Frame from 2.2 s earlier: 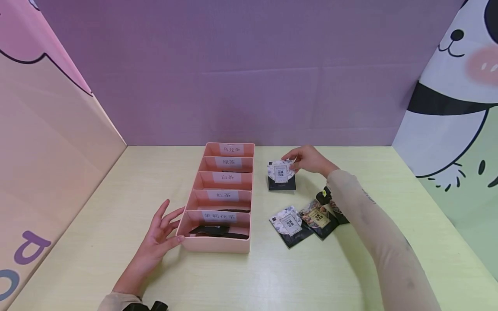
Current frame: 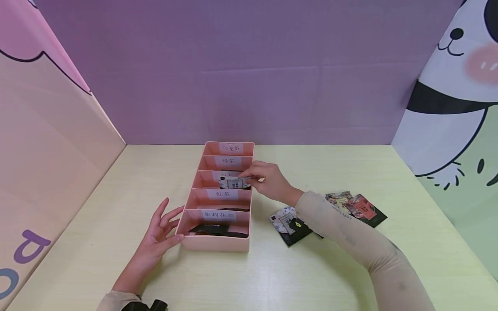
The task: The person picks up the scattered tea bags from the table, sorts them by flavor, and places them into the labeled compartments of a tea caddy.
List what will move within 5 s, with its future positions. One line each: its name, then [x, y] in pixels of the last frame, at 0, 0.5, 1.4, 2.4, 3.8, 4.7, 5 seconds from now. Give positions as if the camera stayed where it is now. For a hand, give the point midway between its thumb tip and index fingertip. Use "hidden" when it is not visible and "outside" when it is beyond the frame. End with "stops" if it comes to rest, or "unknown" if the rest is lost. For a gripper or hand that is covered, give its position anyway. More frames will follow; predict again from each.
right hand: [236, 179] [237, 186] [240, 188] [288, 194] [344, 199] [350, 197] [348, 192]

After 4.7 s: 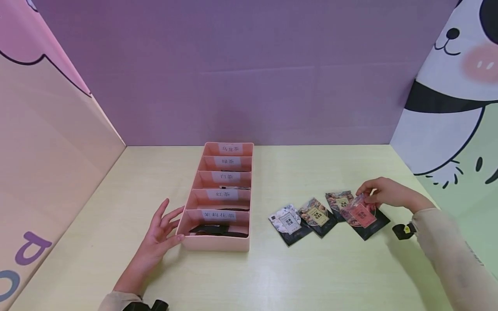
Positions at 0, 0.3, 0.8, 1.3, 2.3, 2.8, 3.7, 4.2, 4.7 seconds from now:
red and black tea bag: [364, 216] [356, 211] [338, 192] [324, 182] [277, 178] [246, 182] [232, 203] stops
right hand: [350, 196] [347, 192] [338, 177] [327, 169] [284, 167] [257, 173] [239, 203] [239, 208] [240, 209]

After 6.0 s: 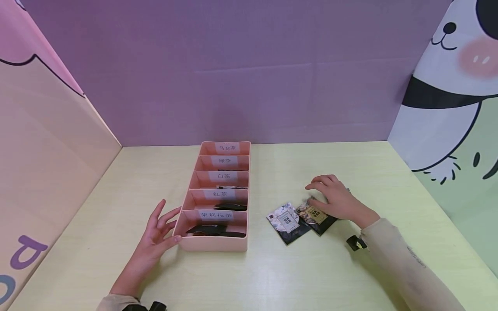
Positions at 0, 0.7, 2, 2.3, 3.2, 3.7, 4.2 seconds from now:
gold and black tea bag: [342, 203] [339, 204] [351, 210] [352, 208] [339, 191] [316, 179] [283, 162]
right hand: [300, 194] [321, 193] [339, 197] [342, 195] [336, 179] [311, 165] [280, 151]

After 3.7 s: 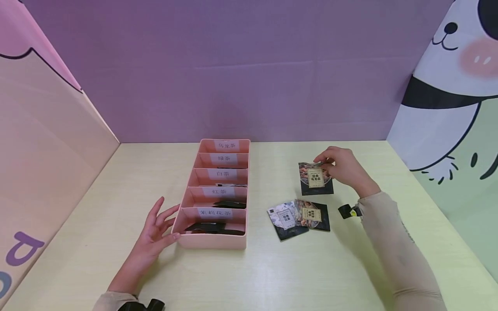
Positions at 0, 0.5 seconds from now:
gold and black tea bag: [316, 178] [283, 161]
right hand: [310, 164] [280, 149]

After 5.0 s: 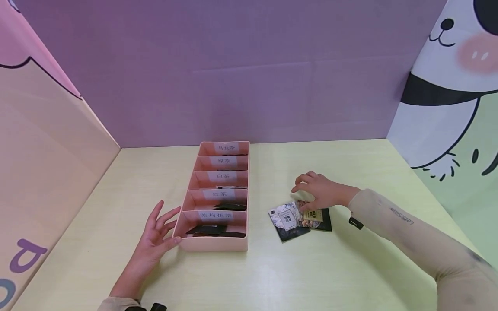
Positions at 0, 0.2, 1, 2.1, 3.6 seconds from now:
gold and black tea bag: [314, 216] [314, 216] [319, 216] [320, 204] [264, 142]
right hand: [288, 200] [291, 204] [298, 206] [307, 187] [268, 135]

